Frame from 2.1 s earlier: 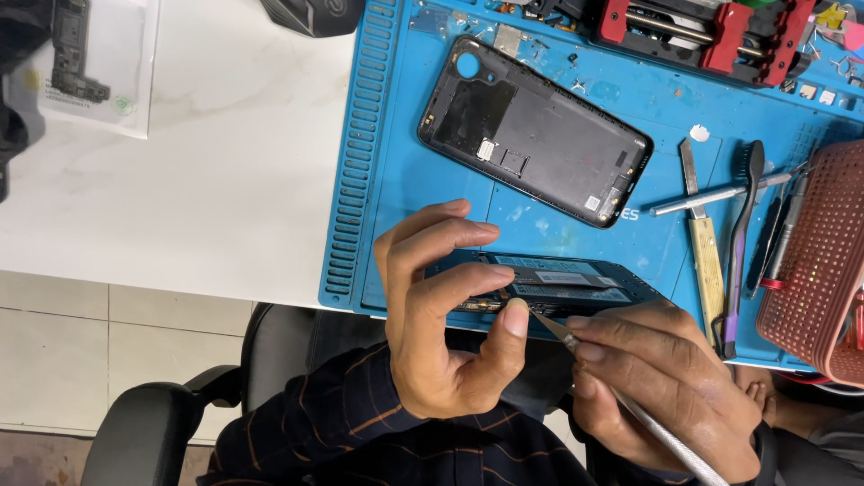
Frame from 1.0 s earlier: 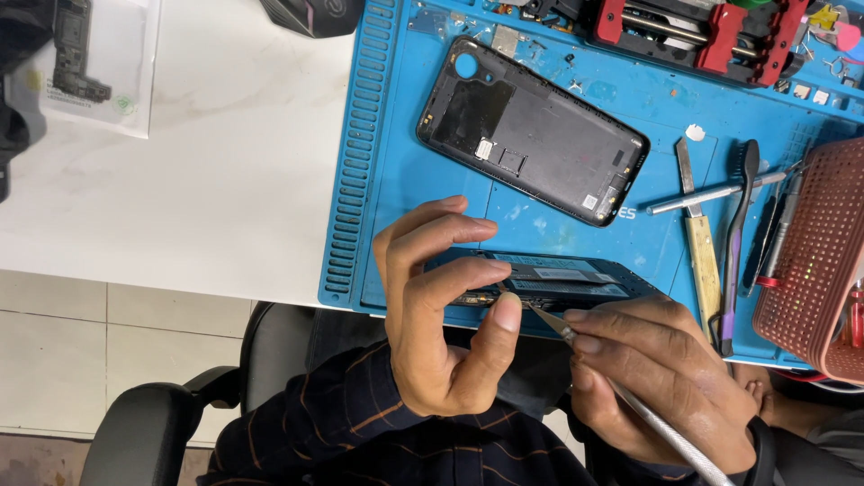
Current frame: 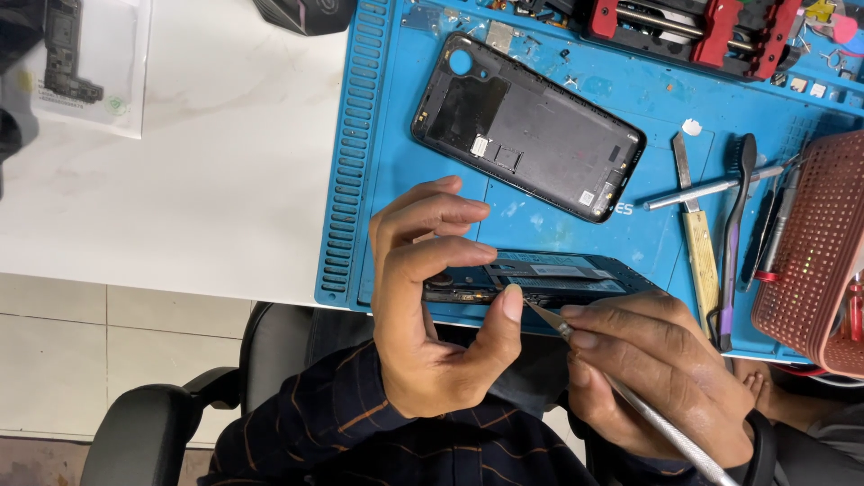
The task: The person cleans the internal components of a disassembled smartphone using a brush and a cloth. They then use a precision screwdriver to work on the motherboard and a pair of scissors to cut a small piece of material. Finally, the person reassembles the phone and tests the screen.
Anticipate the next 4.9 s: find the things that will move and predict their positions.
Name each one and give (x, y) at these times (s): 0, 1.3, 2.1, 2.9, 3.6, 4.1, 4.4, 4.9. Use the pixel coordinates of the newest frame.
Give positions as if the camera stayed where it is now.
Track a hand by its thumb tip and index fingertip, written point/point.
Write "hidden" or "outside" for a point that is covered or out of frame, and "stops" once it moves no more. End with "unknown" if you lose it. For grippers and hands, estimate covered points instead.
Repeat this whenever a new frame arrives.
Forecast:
opened smartphone body: (535, 279) (537, 279) (537, 279) (536, 277) (553, 284) (553, 308) (525, 305) (515, 294)
silver craft knife: (630, 398) (632, 396) (633, 397) (645, 394) (785, 317) (728, 210) stops
left hand: (513, 289)/(489, 256) (512, 289)/(494, 258) (512, 287)/(493, 256) (509, 285)/(492, 255) (535, 306)/(545, 281) (523, 301)/(544, 332) (512, 315)/(530, 335) (434, 343)/(454, 329)
right hand: (571, 366)/(577, 337) (570, 364)/(578, 336) (570, 365)/(576, 334) (589, 360)/(587, 336) (774, 257)/(766, 240) (639, 328)/(681, 310) (600, 346)/(588, 338) (576, 352)/(566, 326)

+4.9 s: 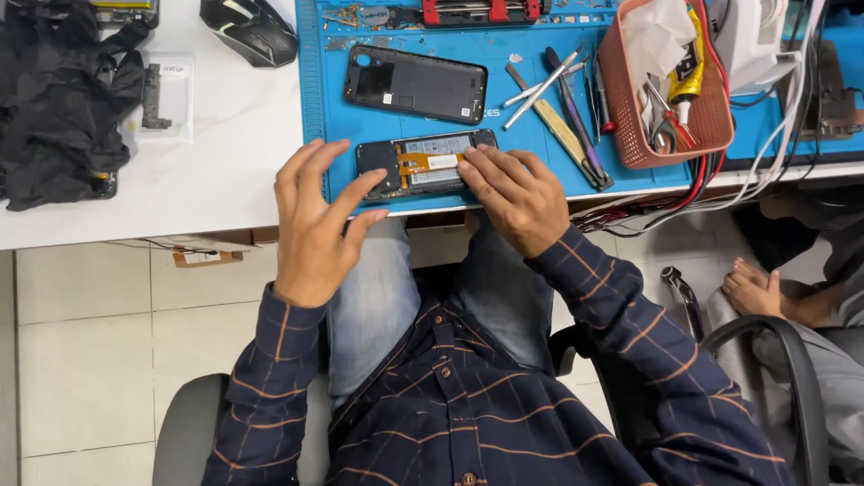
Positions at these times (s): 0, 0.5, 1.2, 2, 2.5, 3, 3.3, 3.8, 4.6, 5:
black-handled scissors: (659, 116) (659, 116) (659, 116) (659, 116) (659, 116) (659, 116) (659, 116) (789, 154) (819, 174) (836, 43)
crumpled white cloth: (657, 35) (657, 35) (657, 35) (657, 35) (656, 32) (658, 23) (692, 3) (758, 55) (663, 123) (672, 124)
left hand: (382, 203)/(383, 173) (352, 259)/(346, 241) (398, 273)/(395, 258) (744, 69)/(754, 53) (645, 126)/(632, 114) (679, 116)/(646, 101) (705, 85)/(654, 99) (837, 149)/(797, 153) (665, 106)/(650, 106) (738, 96)/(757, 45)
right hand: (472, 180)/(459, 165) (467, 183)/(450, 164) (546, 210)/(568, 219) (756, 78)/(847, 33) (743, 120)/(756, 101) (751, 86)/(826, 40) (809, 89)/(818, 81) (824, 196)/(796, 162) (818, 207)/(826, 180) (831, 79)/outside

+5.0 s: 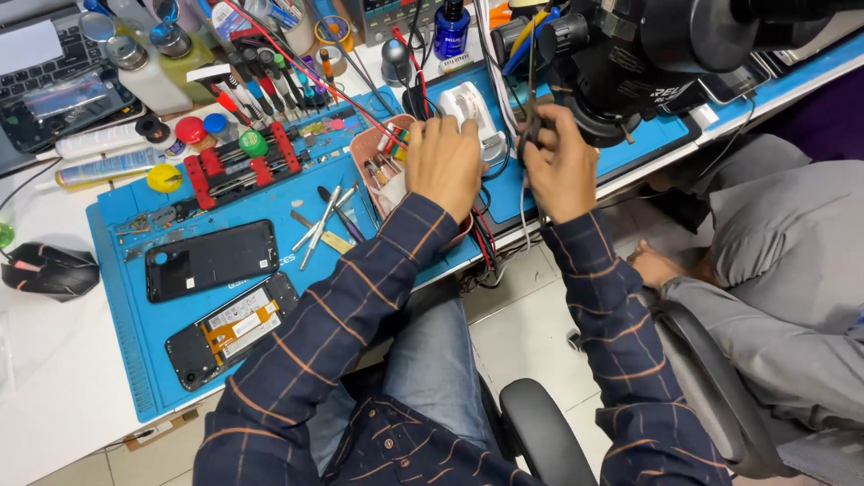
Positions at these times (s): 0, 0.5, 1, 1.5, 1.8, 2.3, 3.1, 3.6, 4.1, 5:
black-handled scissors: (531, 108) (520, 110) (489, 104) (487, 103) (490, 103) (503, 101) (554, 161) (543, 164) (546, 166) (524, 161)
left hand: (483, 169)/(469, 132) (465, 136)/(461, 125) (470, 116)/(462, 126) (462, 118)/(453, 134) (460, 124)/(459, 138) (466, 137)/(467, 152) (474, 149)/(473, 154) (469, 156)/(464, 155) (463, 150)/(452, 118) (453, 147)/(445, 145)
right hand: (526, 145)/(535, 112) (502, 138)/(519, 114) (504, 141)/(501, 108) (500, 140)/(501, 106) (501, 139)/(503, 104) (510, 142)/(510, 110) (565, 176)/(554, 169) (563, 180)/(551, 168) (566, 182)/(551, 171) (547, 178)/(534, 167)

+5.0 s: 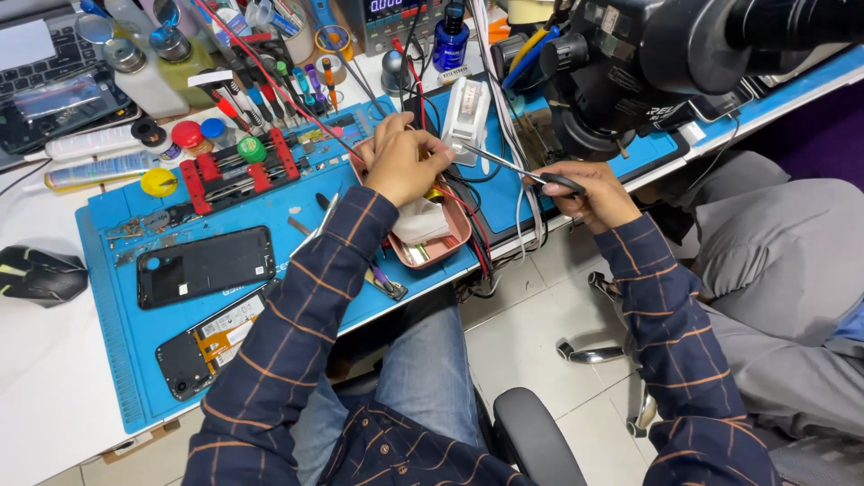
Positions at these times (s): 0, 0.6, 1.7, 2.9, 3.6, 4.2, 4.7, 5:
black-handled scissors: (520, 170) (514, 164) (534, 178) (246, 321) (265, 303) (268, 311) (287, 316) (284, 317)
small piece of clear tape: (448, 149) (450, 143) (438, 155) (176, 381) (166, 371) (178, 365) (215, 354) (206, 353)
left hand: (450, 155)/(443, 153) (452, 151)/(449, 150) (436, 163)/(433, 162) (154, 390)/(183, 379) (159, 379)/(161, 365) (167, 373)/(186, 347) (200, 370)/(200, 354) (182, 366)/(181, 359)
right hand: (543, 187)/(530, 176) (536, 183)/(520, 166) (547, 199)/(529, 181) (217, 375)/(223, 338) (220, 349)/(243, 312) (226, 357)/(240, 322) (234, 348)/(265, 312) (230, 353)/(259, 314)

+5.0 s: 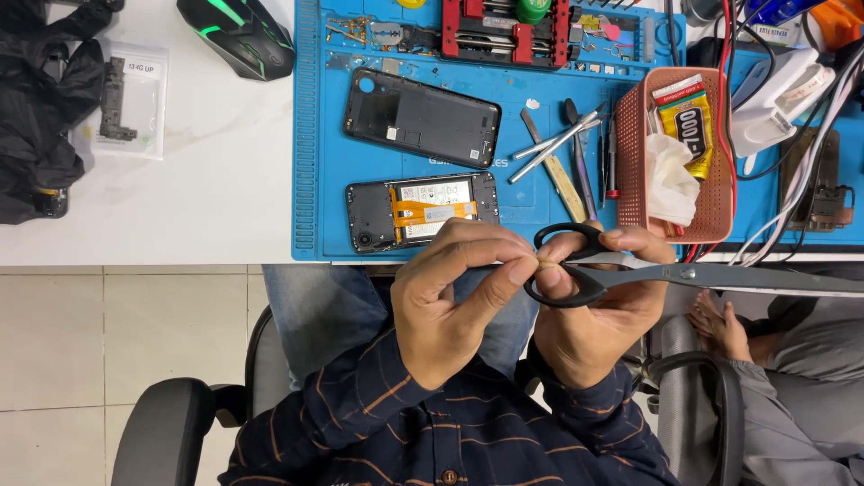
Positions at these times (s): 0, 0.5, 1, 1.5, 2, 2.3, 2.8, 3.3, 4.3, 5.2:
black-handled scissors: (678, 274) (602, 286) (552, 298) (548, 296) (547, 296) (545, 297) (543, 296) (538, 294) (512, 275) (500, 243)
small piece of clear tape: (536, 259) (505, 254) (522, 272) (517, 274) (515, 275) (511, 276) (507, 277) (503, 277) (467, 270) (348, 307)
left hand: (525, 266)/(526, 258) (495, 260)/(500, 261) (513, 282)/(516, 274) (507, 279)/(510, 273) (506, 281)/(512, 279) (502, 282)/(509, 280) (497, 282)/(503, 279) (497, 280)/(508, 280) (469, 284)/(477, 256) (337, 328)/(357, 304)
right hand: (546, 267)/(611, 245) (594, 363)/(557, 264) (556, 362)/(544, 271) (554, 353)/(545, 273) (554, 363)/(543, 277) (551, 365)/(546, 281) (550, 360)/(544, 283) (549, 355)/(544, 283) (538, 319)/(546, 262) (509, 295)/(538, 265)

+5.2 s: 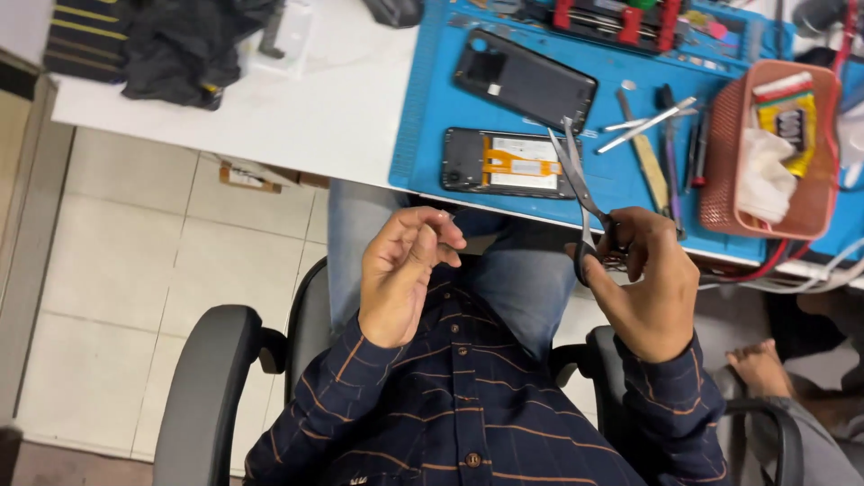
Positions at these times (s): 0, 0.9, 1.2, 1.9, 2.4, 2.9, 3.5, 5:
black-handled scissors: (583, 196) (553, 191) (547, 199) (538, 200) (497, 199) (526, 209) (535, 224) (553, 207)
black curved tweezers: (690, 153) (690, 153) (690, 153) (690, 153) (690, 153) hidden hidden (623, 227)
small piece of clear tape: (440, 217) (367, 179) (366, 181) hidden hidden hidden hidden hidden
left hand: (429, 230)/(446, 219) (368, 183)/(364, 183) (367, 183)/(353, 197) (351, 185)/(358, 196) (530, 198)/(530, 185) (548, 215)/(557, 217) (558, 231)/(560, 229) (557, 212)/(568, 198)
right hand: (582, 251)/(620, 219) (555, 241)/(587, 204) (560, 246)/(580, 206) (555, 244)/(568, 203) (514, 254)/(529, 208) (688, 145)/(720, 129) (692, 155)/(721, 151) (606, 223)/(614, 217)

